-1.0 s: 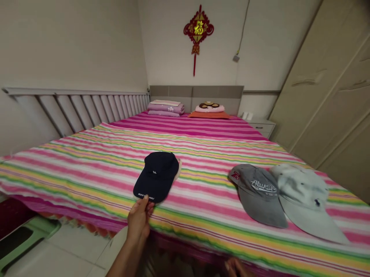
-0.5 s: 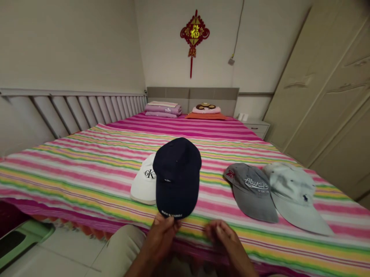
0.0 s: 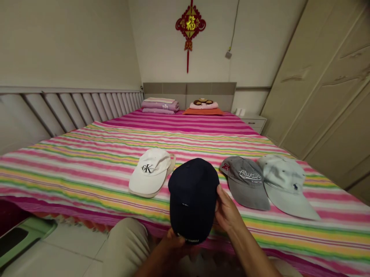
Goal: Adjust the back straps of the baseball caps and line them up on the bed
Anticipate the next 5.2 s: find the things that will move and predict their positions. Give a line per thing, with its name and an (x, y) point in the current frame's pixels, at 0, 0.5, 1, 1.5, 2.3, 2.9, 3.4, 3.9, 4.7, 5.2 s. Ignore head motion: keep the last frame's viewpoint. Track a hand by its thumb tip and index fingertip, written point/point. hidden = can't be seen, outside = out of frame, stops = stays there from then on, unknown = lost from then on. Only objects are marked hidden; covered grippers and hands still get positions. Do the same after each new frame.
navy baseball cap: (193, 199) (197, 218) (200, 225) (202, 229) (208, 238) (214, 246) (208, 247) (200, 251) (198, 263) (200, 264)
left hand: (184, 236)/(191, 226) (174, 206)/(179, 198) (170, 211)/(171, 201) (164, 195)/(171, 190) unknown
right hand: (217, 184)/(210, 179) (222, 201)/(213, 197) (234, 204)/(225, 200) (235, 206)/(222, 207) unknown

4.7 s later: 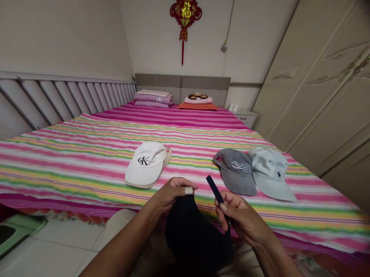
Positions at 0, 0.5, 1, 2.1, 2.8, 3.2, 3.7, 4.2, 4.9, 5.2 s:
left hand: (193, 191)/(195, 187) (201, 201)/(199, 194) (194, 195)/(195, 188) (195, 198)/(194, 190) (195, 201)/(197, 194) (196, 201)/(197, 193) (197, 203)/(198, 193) (198, 204)/(197, 194) (194, 203)/(193, 195) (196, 204)/(196, 196)
right hand: (218, 203)/(219, 206) (201, 194)/(208, 205) (211, 187)/(209, 199) (206, 196)/(212, 206) (203, 200)/(207, 206) (204, 197)/(207, 204) (200, 197)/(206, 206) (200, 200)/(206, 200) (199, 200)/(201, 206) (201, 205)/(206, 200)

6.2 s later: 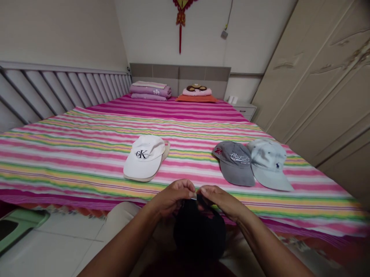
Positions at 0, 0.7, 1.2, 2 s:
left hand: (195, 195)/(194, 191) (197, 202)/(194, 194) (199, 205)/(197, 196) (193, 199)/(193, 191)

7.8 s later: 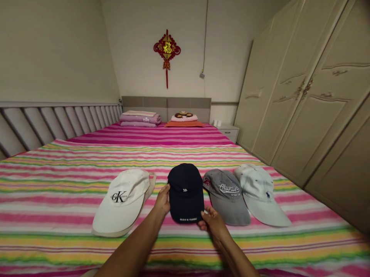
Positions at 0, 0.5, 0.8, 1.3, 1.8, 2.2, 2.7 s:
white CK baseball cap: (123, 199) (123, 199) (123, 199) (123, 199) (116, 199) (94, 203) (94, 203)
beige baseball cap: (150, 185) (150, 185) (150, 185) (150, 185) (146, 182) (123, 186) (123, 185)
left hand: (174, 185)/(172, 184) (174, 189)/(174, 189) (167, 203)/(164, 197) (119, 231)/(120, 237) (110, 227)/(108, 226) (94, 229)/(91, 227) (77, 233)/(67, 238)
right hand: (198, 210)/(201, 208) (199, 210)/(203, 208) (202, 217)/(205, 212) (191, 254)/(190, 248) (191, 259)/(187, 254) stops

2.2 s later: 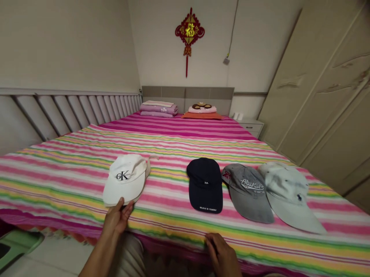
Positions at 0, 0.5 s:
left hand: (125, 199)/(124, 197) (114, 200)/(106, 203)

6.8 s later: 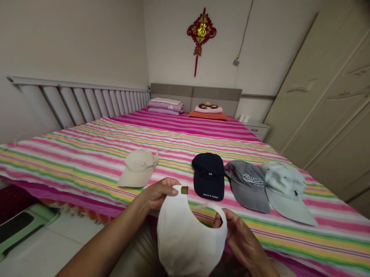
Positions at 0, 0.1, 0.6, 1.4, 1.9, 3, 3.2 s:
white CK baseball cap: (190, 237) (189, 239) (190, 248) (195, 247) (194, 247) (194, 250) (194, 250)
left hand: (178, 194)/(180, 194) (180, 197)/(180, 196) (193, 203)/(192, 205) (207, 213)/(208, 202) (194, 195)/(194, 189) (196, 201)/(196, 191) (197, 203)/(198, 194)
right hand: (234, 217)/(217, 216) (232, 221)/(216, 220) (222, 212)/(217, 223) (210, 203)/(211, 210) (214, 198)/(218, 213) (209, 200)/(211, 214) (208, 202)/(210, 213)

